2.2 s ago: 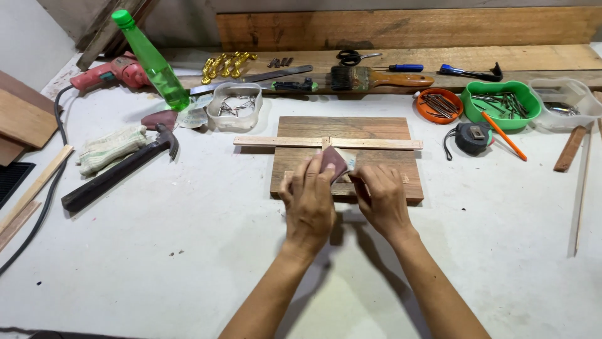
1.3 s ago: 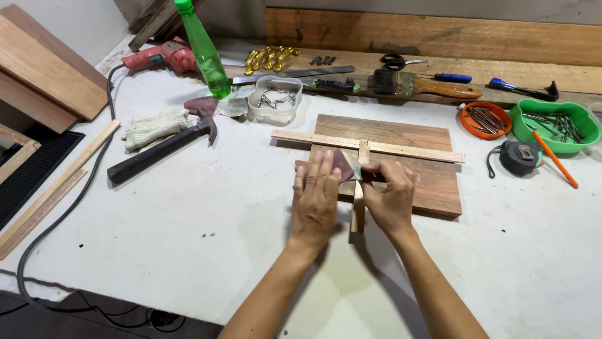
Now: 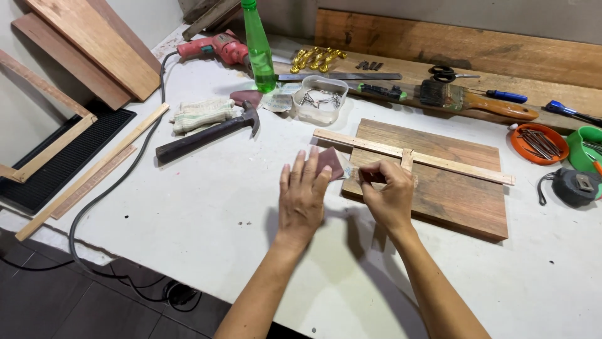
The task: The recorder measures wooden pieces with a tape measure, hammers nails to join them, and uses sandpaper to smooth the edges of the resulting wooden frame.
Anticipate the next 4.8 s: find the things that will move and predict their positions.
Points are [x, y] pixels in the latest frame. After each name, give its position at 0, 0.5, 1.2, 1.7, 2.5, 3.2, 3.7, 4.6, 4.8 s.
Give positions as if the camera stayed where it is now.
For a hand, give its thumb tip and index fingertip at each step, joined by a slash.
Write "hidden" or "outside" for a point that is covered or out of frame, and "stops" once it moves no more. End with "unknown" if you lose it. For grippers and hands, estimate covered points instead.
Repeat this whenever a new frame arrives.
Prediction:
folded maroon sandpaper: [329, 164] [320, 162] [299, 166] [288, 171] [274, 167] [253, 171] [270, 159] [243, 177] [279, 156]
short thin wooden strip: [356, 173] [339, 173] [304, 161] [290, 166] [263, 169] [246, 173] [243, 166] [230, 179] [229, 174]
left hand: [317, 179]/[326, 170] [318, 170]/[314, 156] [307, 194]/[277, 158] [271, 203]/[261, 161] [245, 192]/[237, 167] [228, 195]/[216, 167] [210, 194]/[214, 186] [212, 198]/[205, 185] [200, 205]/[195, 194]
right hand: [361, 176]/[363, 172] [341, 177]/[349, 173] [307, 176]/[300, 163] [288, 184]/[272, 165] [273, 179]/[253, 160] [252, 183]/[230, 166] [263, 168]/[249, 148] [242, 189]/[220, 172] [277, 166]/[259, 148]

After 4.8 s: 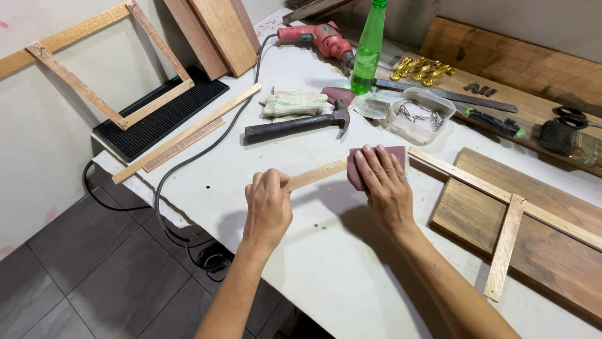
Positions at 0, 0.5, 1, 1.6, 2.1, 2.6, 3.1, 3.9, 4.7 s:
folded maroon sandpaper: [375, 167] [342, 175] [348, 161] [297, 185] [295, 176] [302, 168] [279, 166] [308, 169] [302, 167]
short thin wooden strip: [323, 171] [312, 183] [303, 172] [292, 179] [295, 181] [292, 181] [294, 178] [294, 182] [290, 179]
left hand: [286, 194]/[287, 182] [295, 194]/[291, 174] [282, 189]/[280, 178] [303, 201]/[300, 164] [287, 189]/[291, 183] [304, 183]/[305, 172] [282, 183]/[282, 175] [307, 185]/[308, 178] [301, 187]/[303, 180]
right hand: [369, 175]/[359, 153] [335, 184]/[324, 162] [350, 173]/[332, 148] [312, 193]/[301, 161] [320, 184]/[319, 153] [321, 185]/[316, 165] [318, 181]/[311, 163] [318, 179]/[315, 169] [320, 180]/[313, 172]

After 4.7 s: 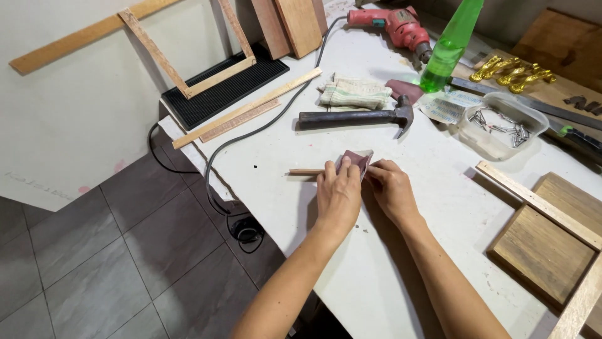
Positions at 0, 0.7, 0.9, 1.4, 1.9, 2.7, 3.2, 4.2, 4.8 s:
folded maroon sandpaper: [355, 163] [354, 162] [314, 163] [360, 166] [297, 168] [315, 159] [338, 164] [297, 171] [293, 174]
short thin wooden strip: [339, 172] [337, 171] [335, 172] [337, 173] [329, 176] [334, 175] [337, 177] [328, 182] [325, 181]
left hand: [350, 183]/[353, 176] [352, 180]/[355, 173] [310, 178]/[312, 172] [356, 185]/[357, 181] [293, 185]/[296, 181] [306, 179]/[313, 171] [334, 182]/[336, 176] [296, 190]/[298, 186] [291, 193]/[292, 186]
right hand: [371, 179]/[365, 169] [371, 178]/[364, 168] [364, 176]/[359, 167] [370, 181]/[366, 171] [365, 181]/[363, 173] [370, 180]/[364, 167] [365, 179]/[365, 173] [370, 186]/[365, 183] [364, 184]/[365, 180]

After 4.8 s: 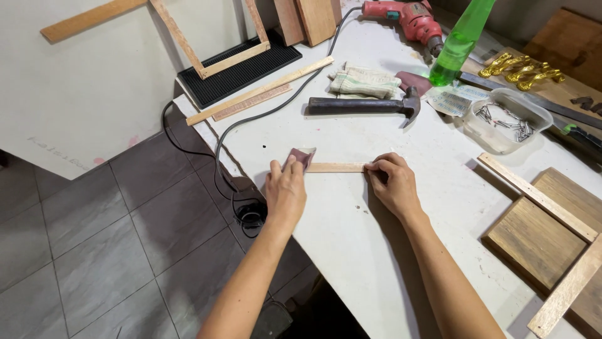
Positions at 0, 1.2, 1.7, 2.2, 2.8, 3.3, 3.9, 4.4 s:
folded maroon sandpaper: [300, 159] [328, 156] [325, 157] [303, 146] [247, 101] [246, 103] [255, 94] [337, 96]
short thin wooden strip: [330, 168] [337, 167] [332, 167] [313, 153] [259, 108] [255, 115] [264, 107] [264, 107]
left hand: [296, 177]/[298, 171] [316, 175]/[315, 140] [310, 175]/[314, 154] [286, 161]/[291, 143] [243, 120]/[233, 97] [240, 122]/[232, 97] [257, 114]/[243, 81] [330, 109]/[336, 86]
right hand: [368, 171]/[369, 169] [350, 168]/[350, 161] [346, 164]/[346, 157] [329, 153]/[323, 148] [277, 101]/[266, 97] [276, 103]/[265, 97] [281, 106]/[277, 80] [348, 112]/[353, 78]

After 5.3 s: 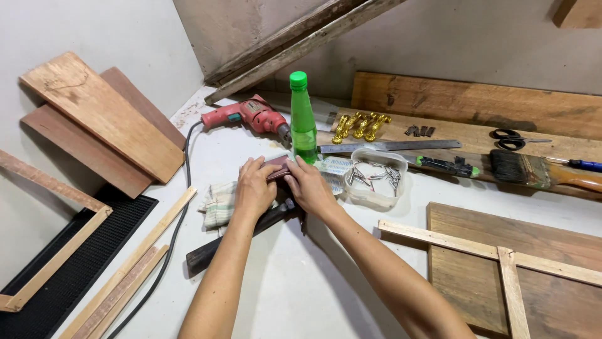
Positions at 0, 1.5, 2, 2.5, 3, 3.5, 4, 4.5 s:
left hand: [270, 182]/[278, 166] [386, 316]/[387, 284] outside/[371, 317] outside outside outside outside/[154, 338] [117, 318]/[111, 307]
right hand: [287, 178]/[287, 160] [389, 315]/[389, 282] outside/[375, 317] outside outside outside outside/[163, 333] [144, 299]/[123, 295]

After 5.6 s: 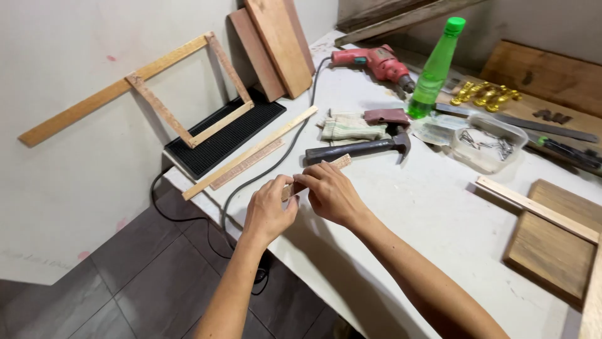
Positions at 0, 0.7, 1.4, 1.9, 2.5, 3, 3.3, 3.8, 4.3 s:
short thin wooden strip: [309, 179] [456, 237] outside outside outside outside outside outside outside
left hand: [293, 194]/[290, 181] [432, 247]/[429, 235] [580, 320]/[580, 309] outside outside outside outside outside outside
right hand: [317, 191]/[297, 177] [456, 253]/[438, 229] outside/[597, 302] outside outside outside outside outside outside

